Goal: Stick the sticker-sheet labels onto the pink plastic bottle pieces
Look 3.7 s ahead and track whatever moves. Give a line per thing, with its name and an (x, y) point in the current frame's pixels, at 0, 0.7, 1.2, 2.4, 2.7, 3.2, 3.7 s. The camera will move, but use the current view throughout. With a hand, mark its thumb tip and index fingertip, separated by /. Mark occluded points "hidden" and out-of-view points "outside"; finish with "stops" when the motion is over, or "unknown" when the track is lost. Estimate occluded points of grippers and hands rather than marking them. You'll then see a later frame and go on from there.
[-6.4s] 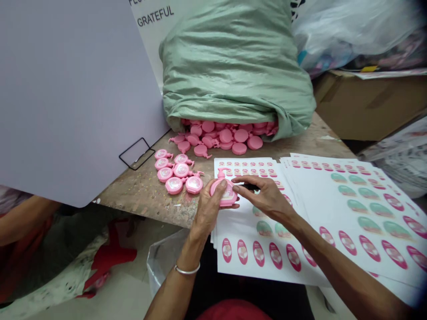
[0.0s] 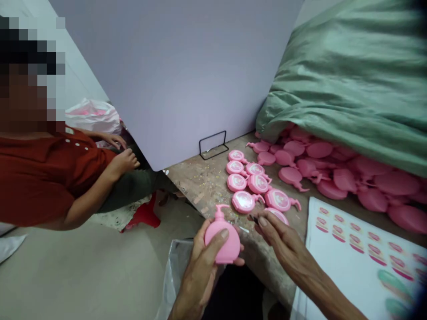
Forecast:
pink plastic pump bottle: (222, 241) (357, 285) (333, 274) outside outside outside outside
black tweezers: (260, 229) outside outside hidden hidden outside outside
white sticker sheet: (364, 267) (364, 267) outside hidden hidden outside outside
left hand: (226, 238)/(220, 227) (393, 285)/(361, 269) (360, 272)/(334, 256) outside outside/(359, 313) outside outside
right hand: (256, 229)/(247, 230) outside outside unknown

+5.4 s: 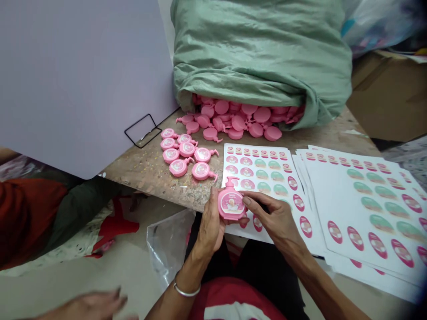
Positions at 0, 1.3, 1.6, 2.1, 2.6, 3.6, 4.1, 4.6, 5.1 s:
pink plastic pump bottle: (201, 171) (201, 171) (201, 171) (201, 171) (201, 171) (201, 171) (201, 171) (199, 175) (236, 259)
pink plastic pump bottle: hidden (220, 201) (217, 202) (220, 203) (226, 205) (221, 210) (177, 247) hidden hidden
black tweezers: (257, 203) (246, 199) (243, 200) (240, 193) (237, 198) (236, 185) (236, 179) (219, 177) (261, 230)
round pink sticker: (232, 204) (220, 201) (216, 201) (219, 202) (224, 204) (220, 210) (178, 248) hidden hidden
right hand: (244, 199)/(240, 195) (231, 196)/(230, 192) (228, 198)/(229, 193) (223, 198)/(236, 179) (219, 198)/(229, 190) (233, 197)/(230, 197) (228, 180)/(229, 184) (213, 180)/(217, 181) (253, 234)/(248, 232)

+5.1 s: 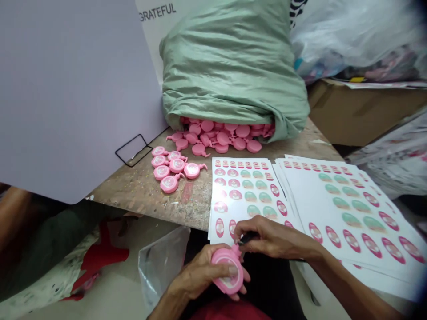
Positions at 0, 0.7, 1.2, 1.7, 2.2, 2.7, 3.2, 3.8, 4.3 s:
pink plastic pump bottle: (227, 269) (211, 216) (212, 217) (212, 219) (217, 218) (213, 219) (168, 215) (177, 199) (179, 193)
black tweezers: (247, 237) (233, 204) (235, 203) (238, 205) (242, 208) hidden hidden hidden (219, 169)
round pink sticker: (236, 207) (226, 203) (220, 201) (220, 194) (218, 214) (231, 203) (236, 198) (249, 197) (213, 153)
left hand: (235, 263)/(239, 256) (214, 206)/(215, 204) (216, 207)/(216, 204) (214, 210)/(211, 205) (205, 202)/(217, 202) (215, 210)/(217, 209) (174, 211)/(172, 214) (181, 194)/(178, 192) (155, 167)/(157, 169)
right hand: (240, 242)/(237, 241) (233, 203)/(233, 205) (228, 202)/(233, 204) (226, 188)/(236, 195) (228, 207)/(223, 207) (237, 201)/(235, 204) (245, 199)/(244, 200) (255, 197)/(254, 200) (217, 166)/(212, 168)

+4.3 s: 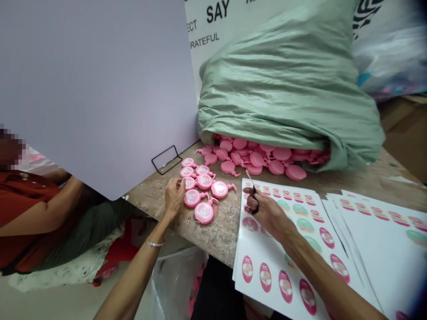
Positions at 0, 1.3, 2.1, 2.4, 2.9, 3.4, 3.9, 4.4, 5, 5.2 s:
pink plastic pump bottle: (204, 212) (178, 225) hidden hidden hidden hidden hidden hidden hidden hidden
pink plastic pump bottle: hidden hidden hidden (229, 168) (229, 168) (229, 168) (238, 196) (250, 235) (258, 255) (258, 254)
black tweezers: (255, 197) (199, 252) (207, 178) (189, 237) (282, 229) (309, 231) (314, 239) (315, 258) (300, 263) (299, 263)
round pink sticker: (250, 178) hidden (203, 166) (186, 221) (300, 211) (332, 214) (284, 222) (274, 244) (265, 257) (264, 257)
pink plastic pump bottle: (220, 189) (220, 189) (203, 185) (176, 273) hidden hidden hidden hidden hidden hidden
left hand: (185, 181)/(186, 182) (150, 257)/(164, 272) (175, 288)/(177, 275) (154, 259)/(156, 257) (222, 177)/(226, 164) (230, 181)/(229, 170) (232, 188)/(245, 189) (245, 225)/(256, 226) (247, 235)/(265, 241) (246, 233)/(266, 240)
right hand: (253, 194)/(245, 193) (191, 250)/(185, 250) (203, 178)/(199, 180) (180, 236)/(173, 241) (274, 217)/(265, 218) (300, 217)/(288, 219) (304, 239)/(299, 227) (294, 246)/(298, 259) (283, 257)/(275, 248) (280, 256)/(273, 246)

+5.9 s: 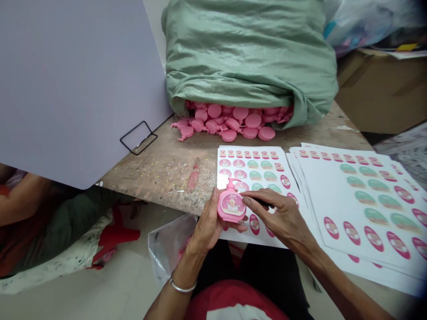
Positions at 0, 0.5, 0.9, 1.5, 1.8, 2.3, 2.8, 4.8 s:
pink plastic pump bottle: (232, 204) (231, 204) (231, 204) (230, 204) (229, 204) (227, 203) (227, 203) (222, 202)
black tweezers: (259, 201) (256, 199) (256, 199) (257, 200) (256, 200) (259, 202) (257, 200) (235, 188)
round pink sticker: (233, 204) (231, 204) (231, 204) (230, 203) (229, 204) (231, 205) (227, 204) (222, 201)
left hand: (217, 189)/(238, 192) (215, 188)/(235, 189) (214, 187)/(236, 189) (213, 187)/(234, 188) (212, 186)/(234, 189) (217, 188)/(227, 188) (210, 187)/(231, 188) (210, 195)/(218, 190)
right hand: (245, 199)/(240, 196) (242, 199)/(238, 195) (242, 198)/(239, 195) (241, 199)/(238, 195) (240, 200)/(238, 196) (243, 199)/(241, 192) (237, 199)/(234, 193) (217, 198)/(233, 176)

